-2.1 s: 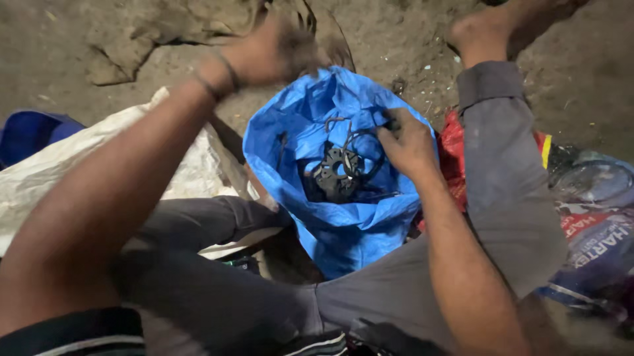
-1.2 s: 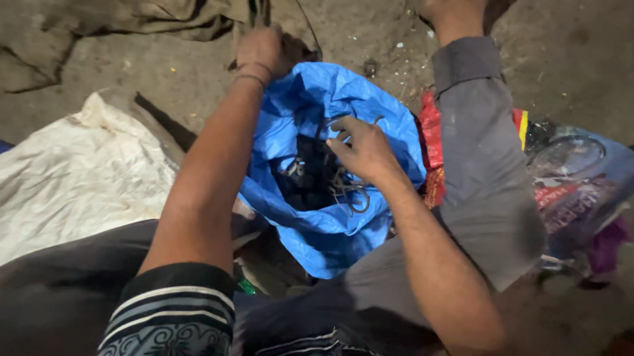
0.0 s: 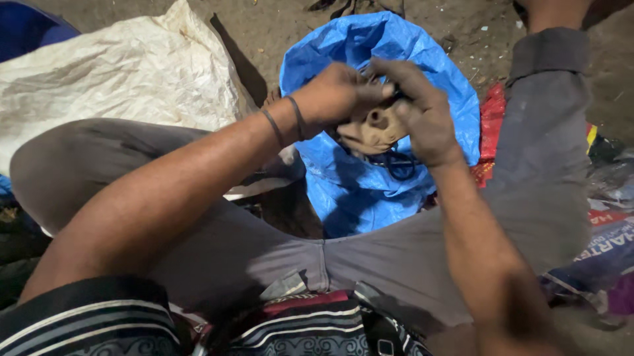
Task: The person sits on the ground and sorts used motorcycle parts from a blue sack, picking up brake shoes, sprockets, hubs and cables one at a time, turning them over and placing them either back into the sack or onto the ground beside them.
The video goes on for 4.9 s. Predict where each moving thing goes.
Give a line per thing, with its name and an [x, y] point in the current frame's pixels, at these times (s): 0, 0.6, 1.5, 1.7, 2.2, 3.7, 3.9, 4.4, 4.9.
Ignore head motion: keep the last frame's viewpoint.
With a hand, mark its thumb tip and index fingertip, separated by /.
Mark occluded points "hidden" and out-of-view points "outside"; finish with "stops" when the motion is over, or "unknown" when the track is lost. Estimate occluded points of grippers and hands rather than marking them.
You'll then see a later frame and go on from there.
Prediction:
rusty round brake plate: [376, 124] [398, 96] [402, 93] [399, 93] [423, 94] [423, 79] [421, 78] [412, 84] [404, 86]
left hand: [391, 78]/[388, 97] [391, 87]/[389, 40] [392, 78]/[377, 73] [389, 78]/[376, 72] [401, 88]/[404, 63] [399, 97]/[418, 41] [393, 95]/[409, 45] [386, 101]/[397, 56] [394, 123]/[388, 57]
right hand: [385, 115]/[367, 72] [450, 63]/[384, 68] [459, 73]/[397, 63] [462, 75]/[391, 63] [506, 75]/[419, 59] [514, 55]/[423, 47] [504, 63]/[417, 56] [482, 68]/[413, 60] [454, 75]/[412, 62]

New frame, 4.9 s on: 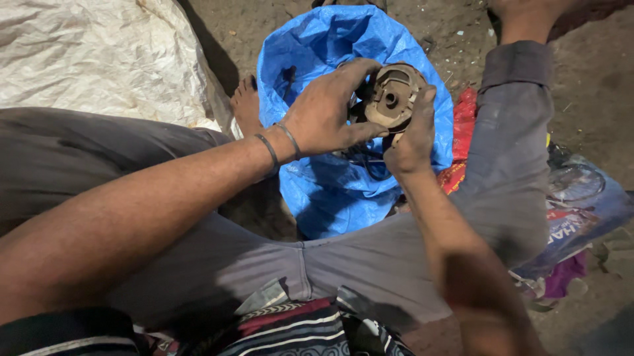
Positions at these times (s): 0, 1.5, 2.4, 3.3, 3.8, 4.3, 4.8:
rusty round brake plate: [393, 98] [376, 97] [368, 101] [368, 104] [379, 104] [382, 104] [385, 94]
left hand: [379, 132]/[376, 65] [369, 131]/[375, 58] [358, 133]/[361, 65] [362, 137]/[367, 64] [370, 138]/[380, 61] [368, 137]/[372, 62] [365, 129]/[377, 56]
right hand: [439, 89]/[396, 70] [407, 95]/[381, 72] [379, 99]/[367, 81] [410, 85]/[363, 76] [430, 91]/[376, 72] [435, 96]/[377, 69] [363, 125]/[382, 80]

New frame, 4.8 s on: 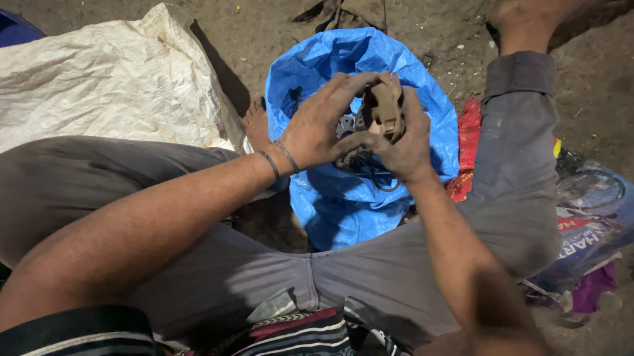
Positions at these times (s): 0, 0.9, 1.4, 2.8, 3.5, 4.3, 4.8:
rusty round brake plate: [383, 107] [391, 103] [400, 104] [357, 100] [341, 151] [316, 121] [316, 121]
left hand: [366, 141]/[372, 73] [362, 155]/[396, 102] [363, 153]/[391, 92] [330, 81]/[347, 69] [299, 184]/[299, 167] outside unknown
right hand: [363, 137]/[381, 94] [368, 125]/[390, 83] [386, 121]/[398, 77] [350, 147]/[389, 68] [347, 178]/[344, 127] [346, 158]/[353, 127] [357, 157]/[368, 124]

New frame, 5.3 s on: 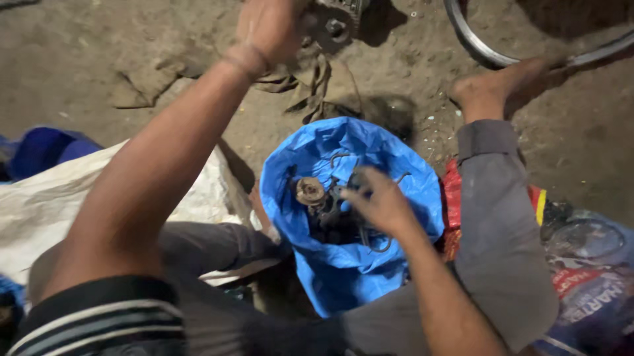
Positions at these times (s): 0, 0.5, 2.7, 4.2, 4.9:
large toothed sprocket: [329, 24] [345, 177] [332, 232] stops
left hand: [317, 16]/[313, 5] [301, 172]/[297, 157] unknown
right hand: [344, 197]/[354, 175] [393, 157]/[385, 162] [364, 187]/[372, 180] [375, 169]/[364, 165] [356, 178]/[350, 178]

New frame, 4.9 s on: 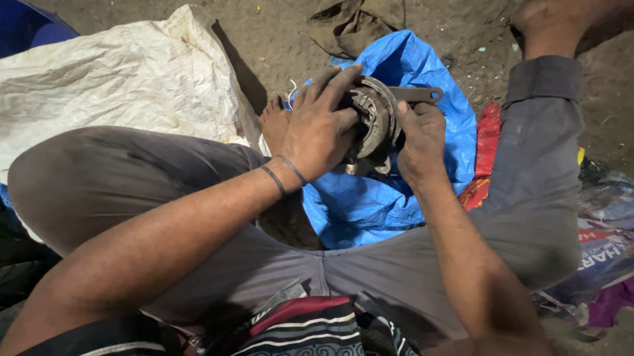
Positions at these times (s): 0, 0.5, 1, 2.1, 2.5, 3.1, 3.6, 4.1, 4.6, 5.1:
metal brake hub plate with lever: [371, 117] [399, 91] [404, 89] [422, 79] [417, 81] [381, 105] [386, 126] [412, 50] [426, 64] [445, 74]
silver curved brake shoe: hidden hidden hidden hidden hidden hidden [404, 160] [451, 60] [467, 70] [494, 76]
dark curved brake shoe: hidden hidden hidden hidden hidden hidden [359, 155] [428, 62] [440, 75] [471, 76]
left hand: [350, 132]/[349, 126] [357, 99]/[355, 95] [356, 110]/[367, 102] [277, 56]/[284, 54] [257, 81]/[255, 74] [366, 101]/[353, 71] [374, 97]/[402, 122] [404, 44]/[427, 51] [419, 50]/[450, 46] [437, 50]/[470, 56]
right hand: [401, 104]/[391, 103] [446, 88]/[434, 91] [458, 83]/[447, 92] [471, 75]/[478, 55] [474, 78]/[471, 75] [430, 96]/[422, 99] [426, 108]/[410, 95] [417, 95]/[442, 86] [421, 93]/[439, 101] [465, 89]/[483, 94]

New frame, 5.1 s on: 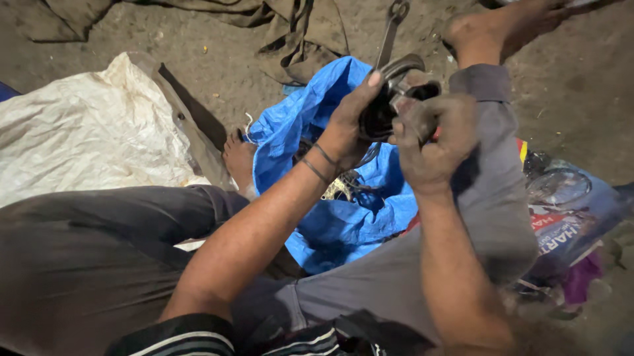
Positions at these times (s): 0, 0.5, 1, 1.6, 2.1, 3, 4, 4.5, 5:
metal brake hub plate with lever: [386, 94] [384, 112] [368, 89] [342, 45] stops
silver curved brake shoe: [424, 95] [414, 116] [454, 102] [422, 108] [415, 108] [420, 105] [412, 101] [433, 97] [439, 107]
dark curved brake shoe: [404, 97] [380, 100] [439, 97] [408, 99] [383, 100] [385, 103] [384, 104] [389, 109] [379, 138]
left hand: [370, 76]/[403, 77] [358, 75]/[398, 86] [335, 61]/[386, 63] [391, 95]/[391, 66] [392, 97]/[388, 73] [393, 106]/[391, 82] [403, 86]/[401, 72] [398, 84]/[398, 75] [412, 119]/[395, 119]
right hand: [401, 109]/[419, 112] [412, 103]/[424, 78] [436, 95]/[450, 78] [414, 103]/[421, 81] [410, 99]/[415, 82] [412, 100]/[419, 91] [425, 91]/[430, 78] [450, 86]/[438, 72] [459, 91]/[444, 79]

